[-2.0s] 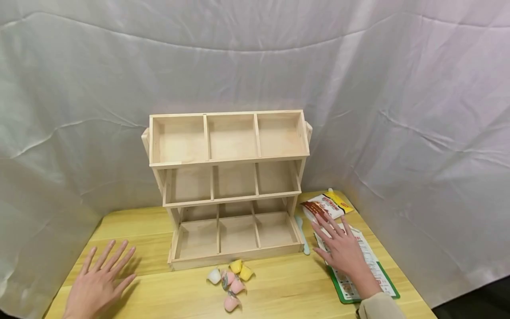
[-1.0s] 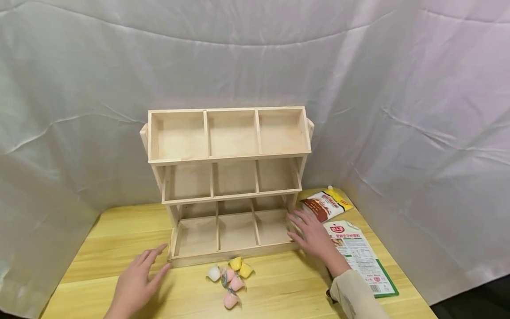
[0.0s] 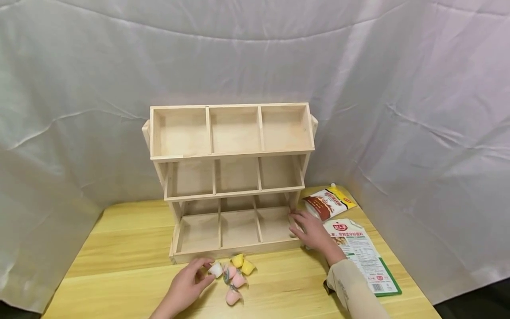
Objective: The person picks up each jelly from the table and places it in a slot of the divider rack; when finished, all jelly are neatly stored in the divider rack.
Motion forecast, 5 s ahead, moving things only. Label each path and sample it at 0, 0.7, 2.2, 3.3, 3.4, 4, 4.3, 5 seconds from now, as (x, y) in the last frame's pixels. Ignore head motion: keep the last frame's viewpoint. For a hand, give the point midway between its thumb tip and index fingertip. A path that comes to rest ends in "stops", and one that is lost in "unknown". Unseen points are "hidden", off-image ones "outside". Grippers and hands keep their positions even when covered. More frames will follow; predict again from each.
white jelly cup: (216, 269) (216, 268) (208, 251) (203, 227) (201, 226) (200, 230) (201, 229) (204, 227)
left hand: (217, 270) (222, 268) (212, 253) (207, 229) (206, 229) (204, 227) (207, 228) (210, 226)

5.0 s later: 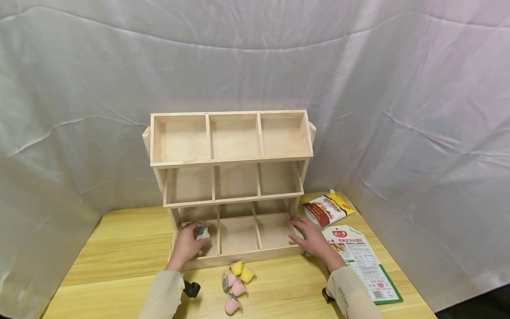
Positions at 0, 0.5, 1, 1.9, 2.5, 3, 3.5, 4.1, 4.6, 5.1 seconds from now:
pink jelly cup: (229, 280) (229, 280) (229, 280) (229, 280) (229, 280) (229, 280) (229, 280) (229, 280) (228, 277) (223, 267)
left hand: (209, 233) (213, 233) (216, 234) (214, 233) (213, 241) (226, 271) (230, 279) (231, 279) (230, 277) (223, 265)

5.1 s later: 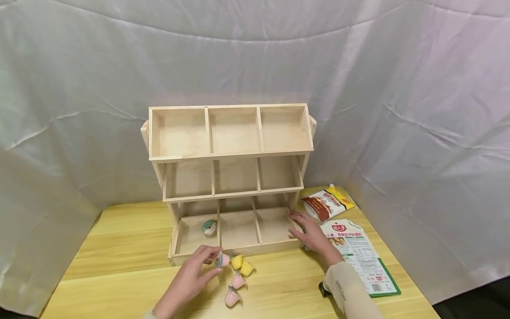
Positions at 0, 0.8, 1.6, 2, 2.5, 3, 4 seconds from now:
pink jelly cup: (223, 261) (193, 238) (195, 238) (194, 238) (195, 239) stops
left hand: (223, 259) (199, 239) (198, 236) (199, 238) (199, 240) (199, 241) (210, 238)

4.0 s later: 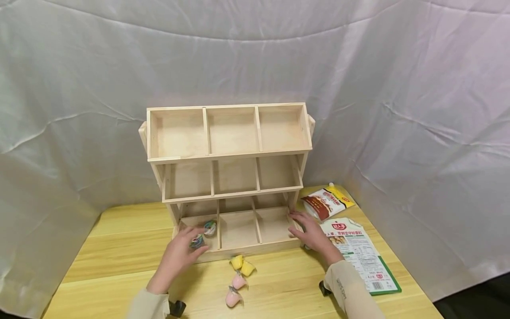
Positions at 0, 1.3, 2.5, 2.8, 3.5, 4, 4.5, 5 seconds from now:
pink jelly cup: (238, 281) (238, 279) (238, 260) (234, 251) (233, 235) (236, 230) (237, 224) (237, 224)
left hand: (210, 239) (246, 276) (242, 259) (238, 252) (236, 234) (239, 228) (240, 223) (240, 222)

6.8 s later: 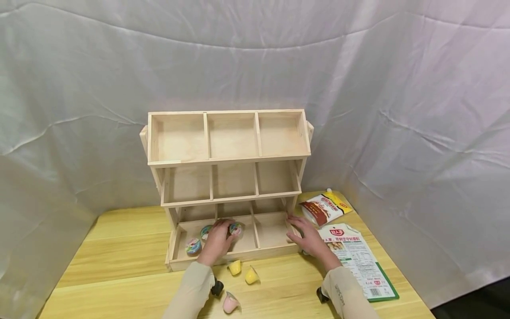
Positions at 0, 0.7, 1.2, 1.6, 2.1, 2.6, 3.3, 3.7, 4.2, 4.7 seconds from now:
left hand: (237, 228) (239, 228) (241, 232) (243, 233) (244, 231) (241, 230) (232, 281) (234, 295) (235, 302) (236, 304)

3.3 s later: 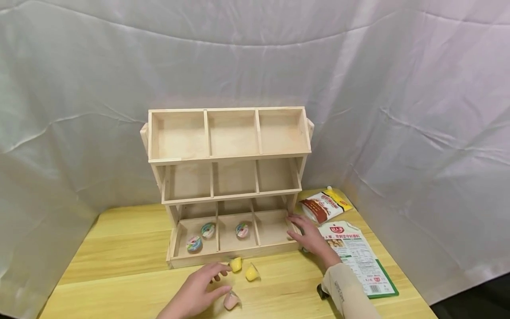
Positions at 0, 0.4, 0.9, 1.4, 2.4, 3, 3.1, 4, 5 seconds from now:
pink jelly cup: (231, 301) (231, 301) (231, 300) (231, 301) (228, 285) (224, 264) (224, 261) (226, 238) (228, 235)
left hand: (233, 278) (235, 291) (235, 298) (237, 301) (232, 285) (231, 266) (231, 261) (232, 239) (234, 235)

